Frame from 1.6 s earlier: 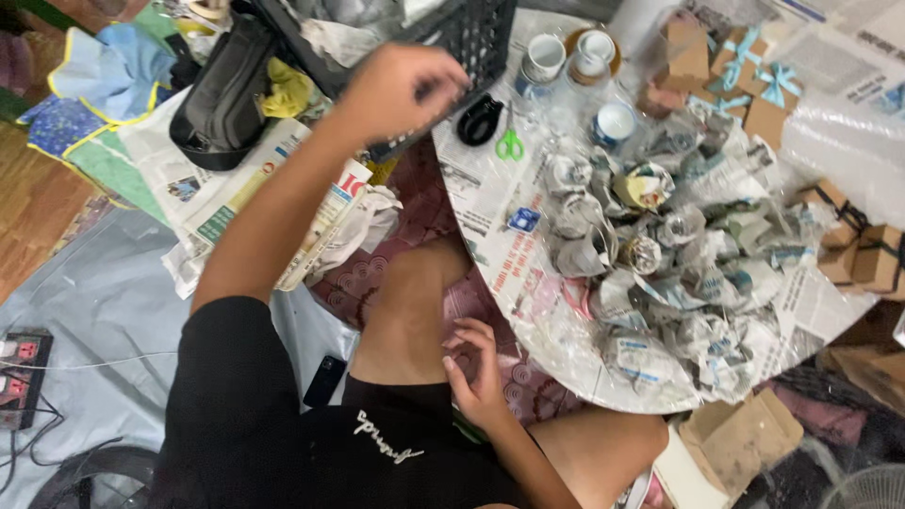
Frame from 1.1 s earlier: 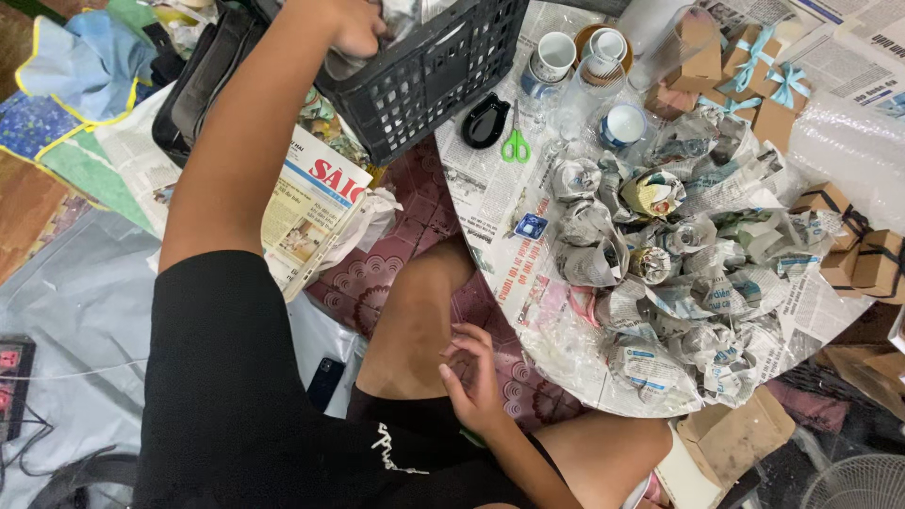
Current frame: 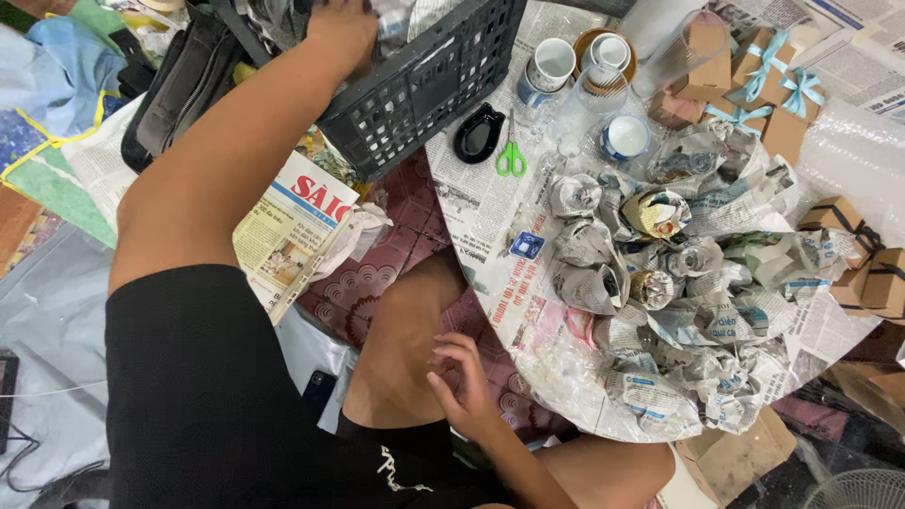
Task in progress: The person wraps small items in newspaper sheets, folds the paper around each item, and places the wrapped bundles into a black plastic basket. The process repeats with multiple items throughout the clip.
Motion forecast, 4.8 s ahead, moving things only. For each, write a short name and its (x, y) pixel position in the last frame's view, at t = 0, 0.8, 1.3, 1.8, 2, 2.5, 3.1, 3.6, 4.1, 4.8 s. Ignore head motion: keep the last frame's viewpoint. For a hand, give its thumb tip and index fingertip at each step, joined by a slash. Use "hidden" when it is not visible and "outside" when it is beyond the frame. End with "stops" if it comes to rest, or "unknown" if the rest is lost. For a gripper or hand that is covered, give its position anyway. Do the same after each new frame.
newspaper sheet with light blue panel: hidden hidden (327, 23) (375, 153) (395, 208) (522, 434) (513, 421) (499, 421) (482, 405) (485, 432)
left hand: (356, 58)/(361, 38) (358, 28)/(358, 8) (310, 6)/outside unknown
right hand: (431, 377)/(436, 352) (427, 375)/(433, 348) (429, 387)/(434, 361) (434, 418)/(440, 393) (443, 418)/(457, 383) (511, 428)/(520, 411) (544, 436)/(537, 413) (586, 455)/(569, 417) (506, 453)/(507, 417) (552, 460)/(559, 434)

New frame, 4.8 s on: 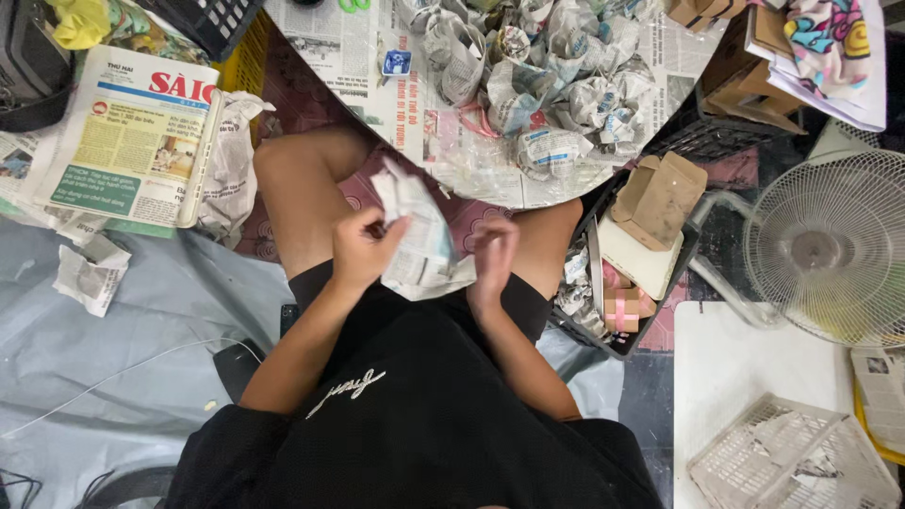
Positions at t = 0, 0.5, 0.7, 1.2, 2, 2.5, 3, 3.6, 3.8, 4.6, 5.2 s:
newspaper sheet with light blue panel: (417, 240) (401, 258) (371, 240) (345, 252) (343, 256) (314, 243) (332, 241) (326, 238) (353, 230) (363, 226) (319, 254)
small square blue-and-white ceramic dish: (397, 62) (397, 62) (397, 62) (397, 62) (397, 62) (397, 62) (364, 116) (331, 229) (334, 232) hidden hidden
left hand: (406, 221)/(387, 233) (383, 230)/(388, 240) (297, 231)/(308, 220) (280, 233)/(253, 235) (388, 261)/(366, 203) (368, 241)/(368, 216) (396, 276)/(387, 245) (278, 259)/(250, 248) (302, 257)/(298, 247) (359, 273)/(345, 241) (310, 243)/(299, 210)
right hand: (483, 235)/(485, 219) (419, 251)/(419, 244) (435, 233)/(429, 217) (423, 244)/(418, 226) (406, 235)/(423, 188) (402, 131)/(398, 111) (379, 157)/(372, 152) (345, 252)/(359, 251) (347, 256)/(357, 254) (382, 206)/(378, 195) (340, 295)/(327, 251)

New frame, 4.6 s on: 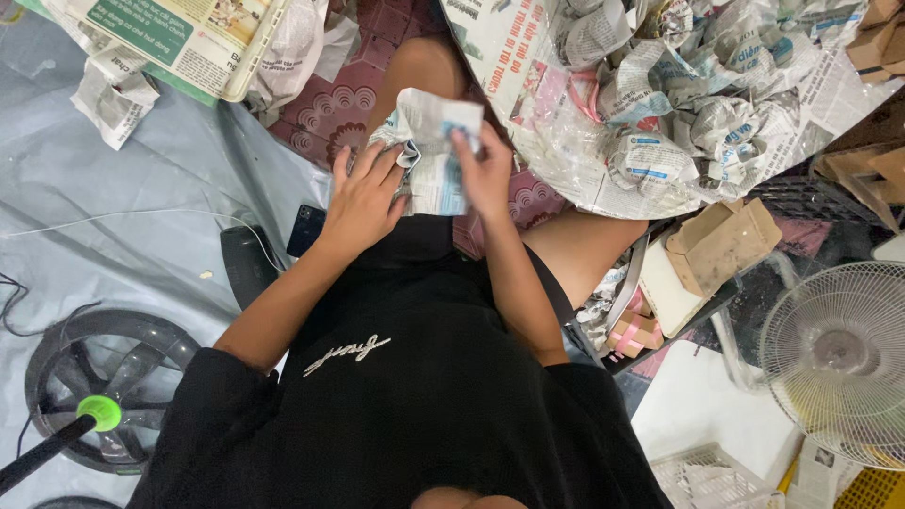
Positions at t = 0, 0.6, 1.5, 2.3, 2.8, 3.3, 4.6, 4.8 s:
newspaper sheet with light blue panel: (424, 153) (373, 169) (400, 181) (390, 177) (402, 147) (389, 146) (711, 51) (705, 55)
left hand: (404, 201)/(401, 163) (370, 155)/(370, 114) (397, 150)/(404, 131) (364, 195)/(381, 155) (393, 155)/(383, 146) (387, 147)/(381, 128) (437, 176)/(444, 150) (430, 146)/(435, 119)
right hand: (452, 138)/(451, 124) (379, 219)/(381, 167) (436, 185)/(435, 167) (404, 203)/(403, 170) (403, 177)/(409, 155) (406, 180)/(400, 157) (680, 63)/(728, 16) (590, 101)/(629, 56)

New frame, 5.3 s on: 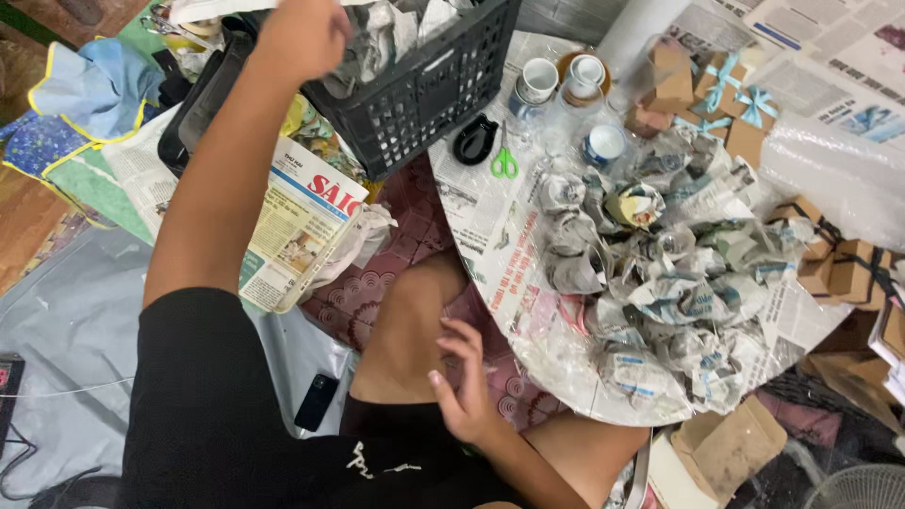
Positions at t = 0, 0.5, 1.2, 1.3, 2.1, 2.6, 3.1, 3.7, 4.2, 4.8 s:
newspaper sheet with black-and-white photos: hidden hidden (351, 29) (344, 23) (500, 383) (500, 414) (499, 425) (480, 388) (391, 384) (391, 360)
left hand: (334, 40)/(343, 33) (354, 68)/(349, 57) (346, 32)/(338, 19) (318, 27)/(311, 18) (484, 406)/(477, 397) (467, 400)/(463, 390) (477, 413)/(483, 407) (396, 400)/(403, 389) (345, 359)/(349, 347) (397, 368)/(394, 341)
right hand: (436, 375)/(443, 342) (410, 356)/(414, 322) (408, 350)/(412, 320) (412, 356)/(415, 325) (487, 409)/(496, 394) (544, 423)/(541, 429) (541, 452)/(530, 430) (571, 389)/(563, 395) (447, 389)/(457, 359) (454, 351)/(447, 354)

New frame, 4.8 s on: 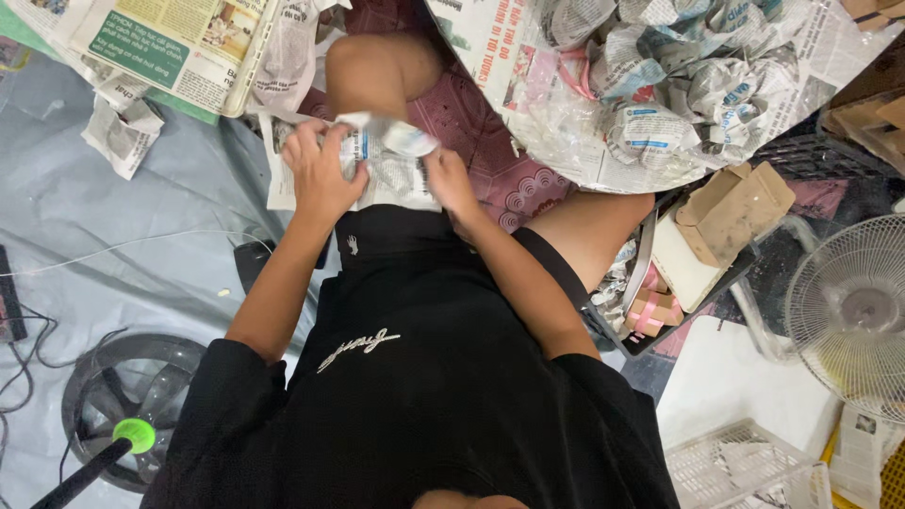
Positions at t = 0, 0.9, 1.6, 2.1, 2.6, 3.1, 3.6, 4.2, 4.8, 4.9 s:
newspaper sheet with black-and-white photos: (356, 163) (362, 157) (374, 145) (369, 136) (381, 158) (394, 142) (407, 131) (418, 125) (376, 140) (375, 145)
round blue-and-white ceramic cup: hidden hidden hidden outside outside (404, 113) (393, 123) (397, 123) hidden hidden
left hand: (362, 165)/(352, 132) (403, 165)/(409, 139) (427, 148)/(434, 106) (424, 139)/(432, 103) (432, 166)/(431, 157) (416, 203)/(419, 186) (350, 118)/(342, 109) (401, 159)/(384, 125) (361, 119)/(363, 86) (374, 117)/(384, 67)
right hand: (426, 149)/(421, 158) (446, 123)/(438, 138) outside outside outside (413, 160)/(393, 122) (398, 166)/(380, 146) (444, 97)/(454, 84) (397, 160)/(388, 129) (394, 163)/(389, 131)

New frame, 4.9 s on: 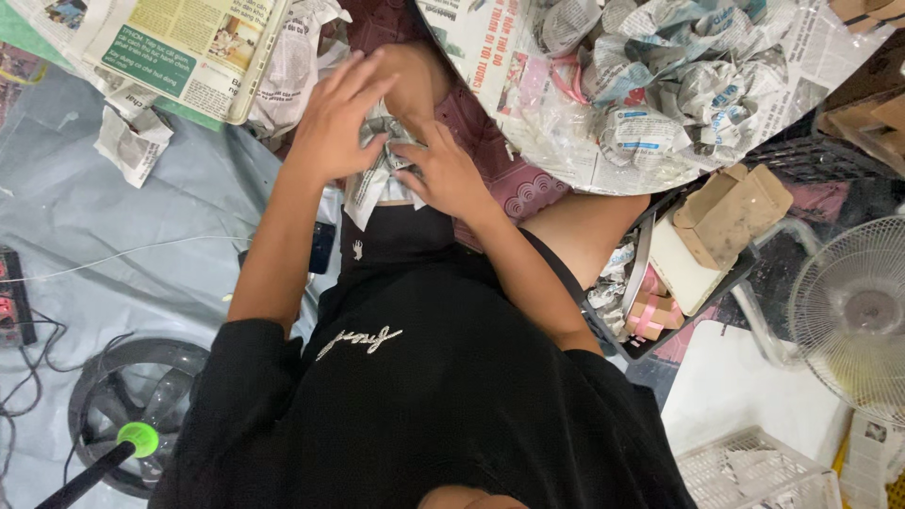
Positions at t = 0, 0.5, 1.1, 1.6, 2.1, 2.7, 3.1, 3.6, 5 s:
newspaper sheet with black-and-white photos: (379, 161) (401, 166) (394, 170) (394, 166) (395, 154) (402, 148) (401, 146) (485, 5) outside
left hand: (378, 134)/(388, 87) (389, 130)/(393, 116) (397, 146)/(404, 120) (368, 191)/(390, 168) (397, 160)/(381, 159) (395, 199)/(402, 176) (394, 184)/(394, 172) (477, 27)/(470, 12) unknown
right hand: (398, 178)/(393, 147) (445, 168)/(447, 166) (419, 204)/(406, 152) (413, 193)/(406, 154) (394, 205)/(404, 152) (412, 164)/(416, 152) (420, 156)/(417, 142) (470, 178)/(481, 150) (383, 157)/(381, 122)

